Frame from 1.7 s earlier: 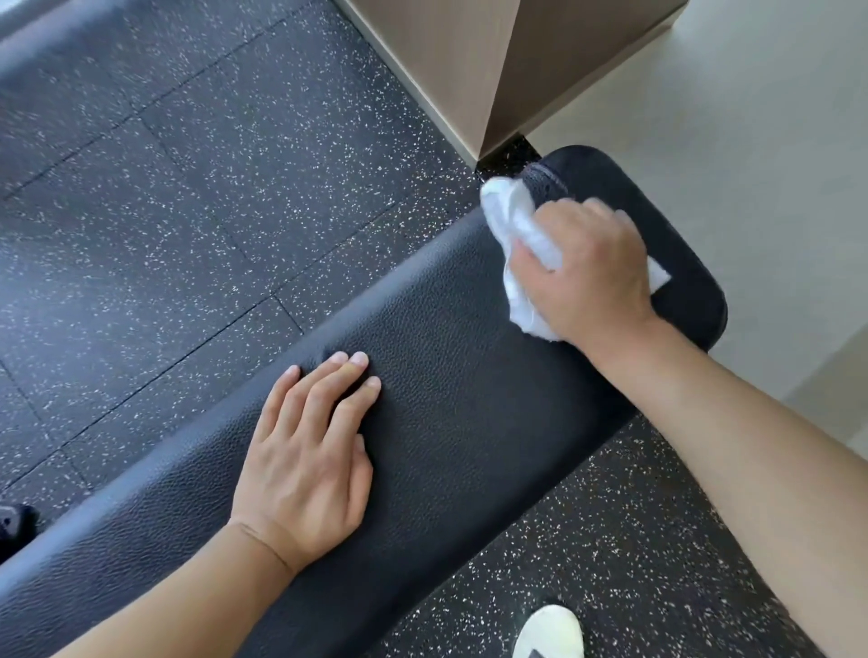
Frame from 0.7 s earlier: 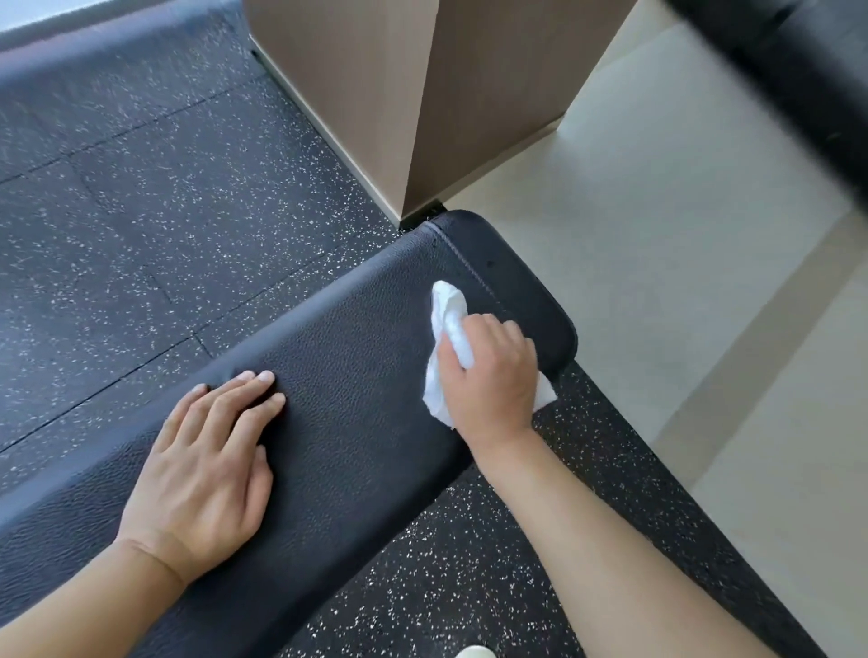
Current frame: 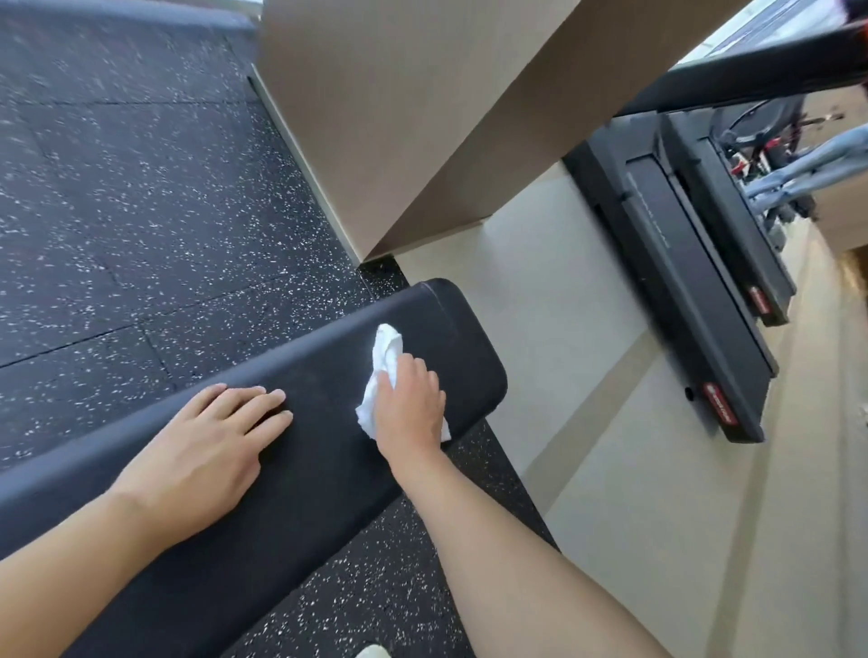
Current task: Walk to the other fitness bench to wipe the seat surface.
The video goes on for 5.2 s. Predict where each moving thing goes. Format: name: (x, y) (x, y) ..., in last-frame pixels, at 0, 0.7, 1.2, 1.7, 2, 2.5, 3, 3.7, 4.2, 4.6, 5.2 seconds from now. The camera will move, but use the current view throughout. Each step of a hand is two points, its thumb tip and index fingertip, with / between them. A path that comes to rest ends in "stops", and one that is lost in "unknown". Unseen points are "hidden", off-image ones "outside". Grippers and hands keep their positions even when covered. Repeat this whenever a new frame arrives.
white towel: (385, 384) (385, 326) (319, 393) (470, 408) (457, 371) (429, 306) (446, 314) (485, 364) (413, 277) (474, 314) (482, 335)
left hand: (249, 453)/(269, 426) (212, 461)/(214, 447) (292, 424)/(285, 409) (396, 338)/(390, 311) (399, 341)/(390, 309) (394, 341)/(387, 308) (392, 342)/(385, 307) stops
right hand: (385, 367)/(392, 375) (385, 317)/(395, 319) (331, 383)/(331, 374) (473, 406)/(473, 399) (458, 366)/(466, 361) (426, 291)/(431, 294) (443, 298)/(453, 307) (486, 348)/(494, 360) (403, 273)/(420, 280) (472, 296)/(475, 315) (483, 315)/(482, 338)

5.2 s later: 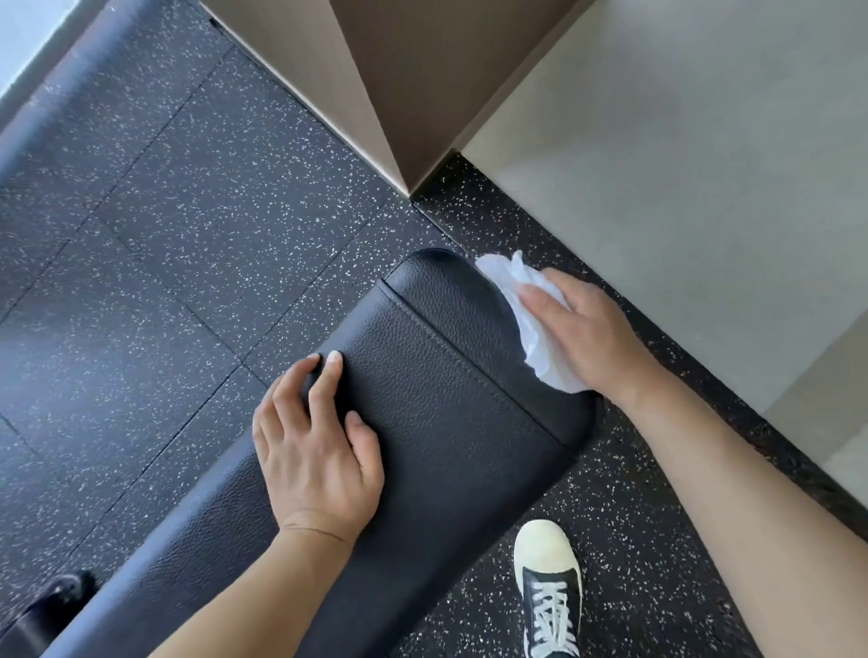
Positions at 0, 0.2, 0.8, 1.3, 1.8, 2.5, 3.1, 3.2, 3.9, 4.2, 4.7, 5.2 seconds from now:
white towel: (532, 320) (592, 387) (571, 452) (490, 549) (459, 583) (472, 564) (445, 582) (404, 626) (391, 637) outside outside outside
left hand: (346, 415)/(324, 360) (349, 414)/(325, 359) (351, 415)/(334, 360) (324, 540)/(331, 470) (322, 530)/(330, 462) (326, 528)/(334, 465) (326, 545)/(334, 480) (322, 540)/(332, 479) outside outside outside outside
right hand: (519, 287)/(540, 321) (595, 358)/(596, 387) (589, 457)/(576, 465) (514, 545)/(503, 569) (484, 577)/(469, 577) (495, 566)/(481, 579) (470, 595)/(458, 591) (430, 635)/(419, 645) (413, 647)/(403, 649) outside outside outside

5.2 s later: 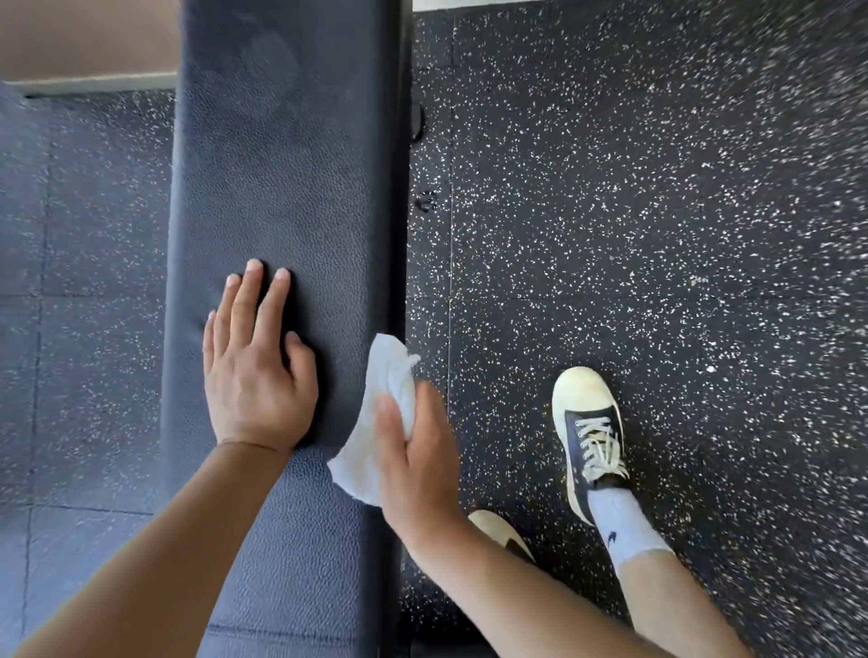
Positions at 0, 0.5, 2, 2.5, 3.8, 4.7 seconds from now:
white towel: (376, 419) (383, 358) (392, 431) (352, 522) (174, 577) (162, 563)
left hand: (289, 337)/(276, 273) (281, 424)/(261, 367) (284, 534)/(260, 478) (289, 536)/(264, 477) (205, 629)/(167, 613) (185, 645)/(186, 643)
right hand: (389, 398)/(402, 421) (397, 341)/(408, 364) (407, 420)/(411, 401) (349, 507)/(370, 505) (127, 611)/(164, 571) (129, 582)/(156, 556)

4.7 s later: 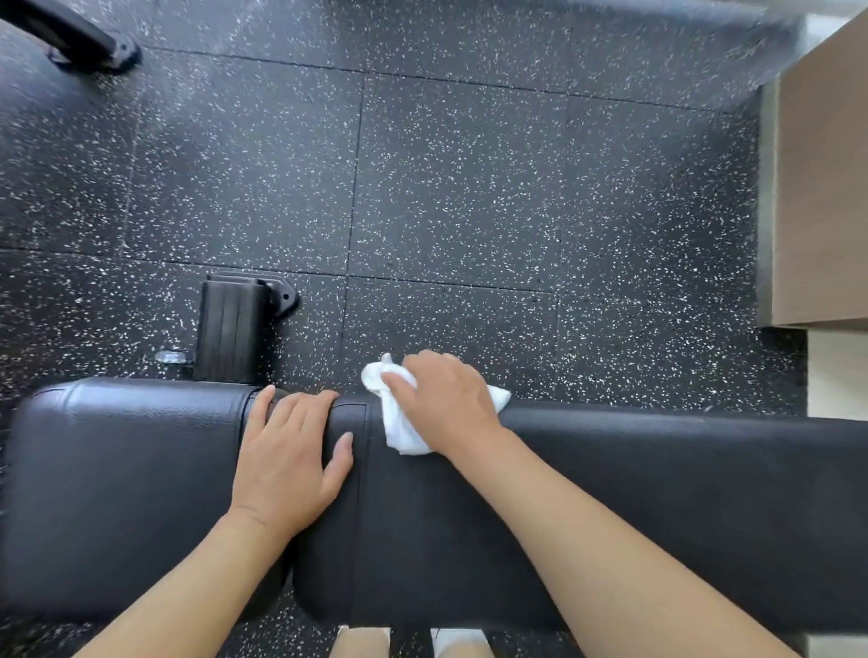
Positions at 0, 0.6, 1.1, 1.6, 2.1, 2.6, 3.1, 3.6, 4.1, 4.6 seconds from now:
white towel: (411, 406) (411, 401) (715, 421) (604, 413) (837, 427) (847, 423) outside outside outside outside
left hand: (343, 433)/(326, 402) (367, 398)/(374, 417) (566, 414)/(540, 419) (594, 413)/(574, 431) (751, 424)/(718, 433) (802, 420)/(765, 436) outside/(843, 428) outside/(854, 427) outside/(857, 437) outside
right hand: (395, 373)/(414, 393) (402, 366)/(416, 387) (699, 384)/(714, 413) (599, 380)/(600, 393) (835, 390)/(836, 412) (850, 389)/(834, 405) outside outside outside outside

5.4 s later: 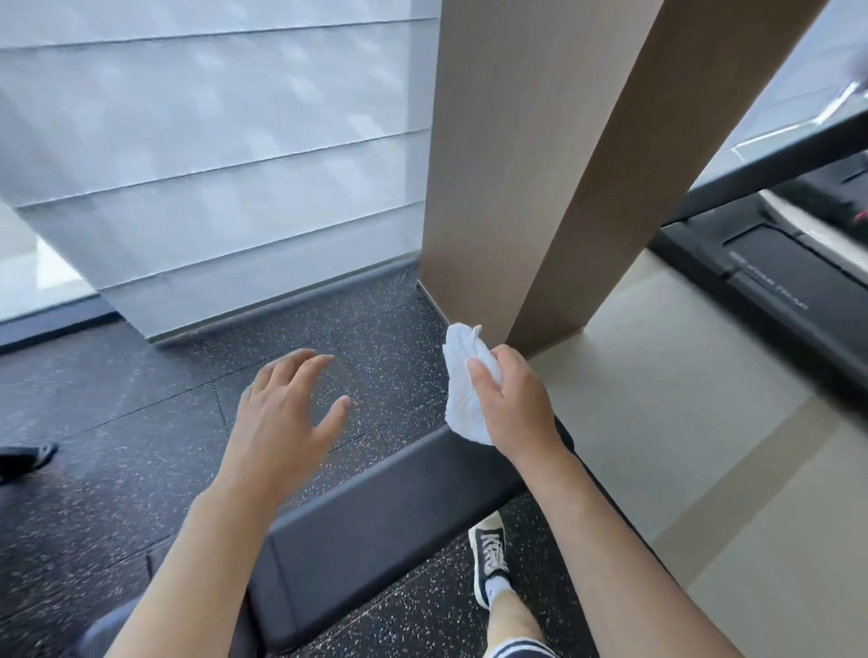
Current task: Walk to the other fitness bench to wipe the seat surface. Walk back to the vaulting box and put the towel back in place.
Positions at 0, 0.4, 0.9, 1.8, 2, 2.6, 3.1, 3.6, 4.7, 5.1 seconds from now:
white towel: (468, 383) (383, 330) (168, 281) hidden hidden hidden hidden hidden hidden hidden
left hand: (345, 398)/(331, 357) (222, 373)/(189, 326) outside unknown
right hand: (478, 361)/(490, 382) (388, 302)/(407, 325) (145, 241)/(186, 258) unknown

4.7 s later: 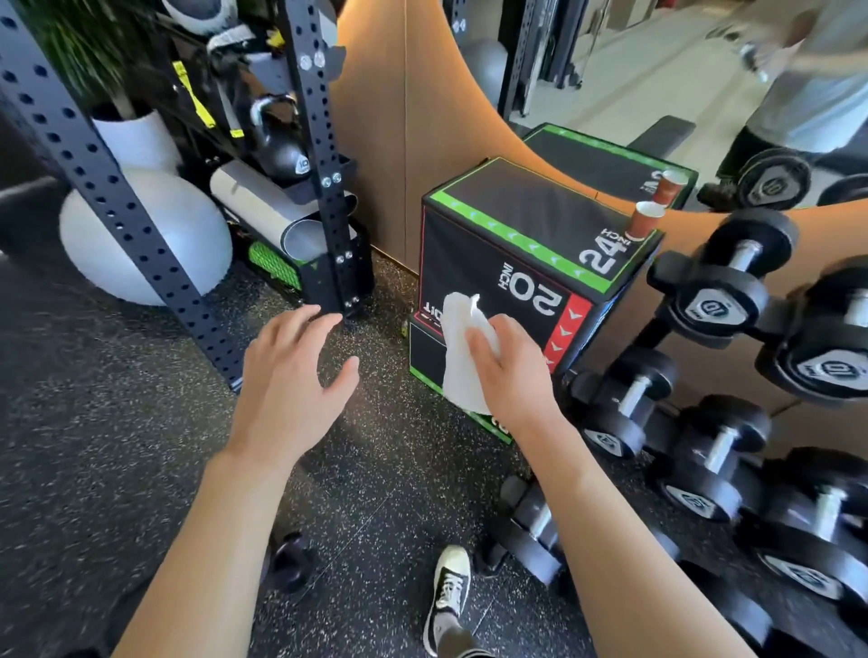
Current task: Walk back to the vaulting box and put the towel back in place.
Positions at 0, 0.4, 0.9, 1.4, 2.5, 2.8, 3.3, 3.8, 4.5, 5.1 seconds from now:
white towel: (465, 351) (534, 270) (558, 235) (526, 189) (546, 219) (544, 223) (545, 227) (565, 232) (560, 229) (554, 234)
left hand: (353, 357)/(335, 317) (448, 263)/(437, 235) (494, 210)/(490, 190) (466, 160)/(467, 151) (527, 190)/(528, 190) (535, 211)/(543, 205) (527, 232)/(544, 224) (535, 230)/(542, 231) (526, 236)/(533, 231) (536, 228)/(546, 227)
right hand: (477, 329)/(493, 354) (543, 255)/(552, 276) (569, 223)/(574, 243) (537, 179)/(540, 194) (549, 213)/(554, 222) (551, 216)/(557, 228) (554, 230)/(559, 233) (581, 241)/(589, 238) (586, 235)/(585, 232) (572, 243)/(576, 237)

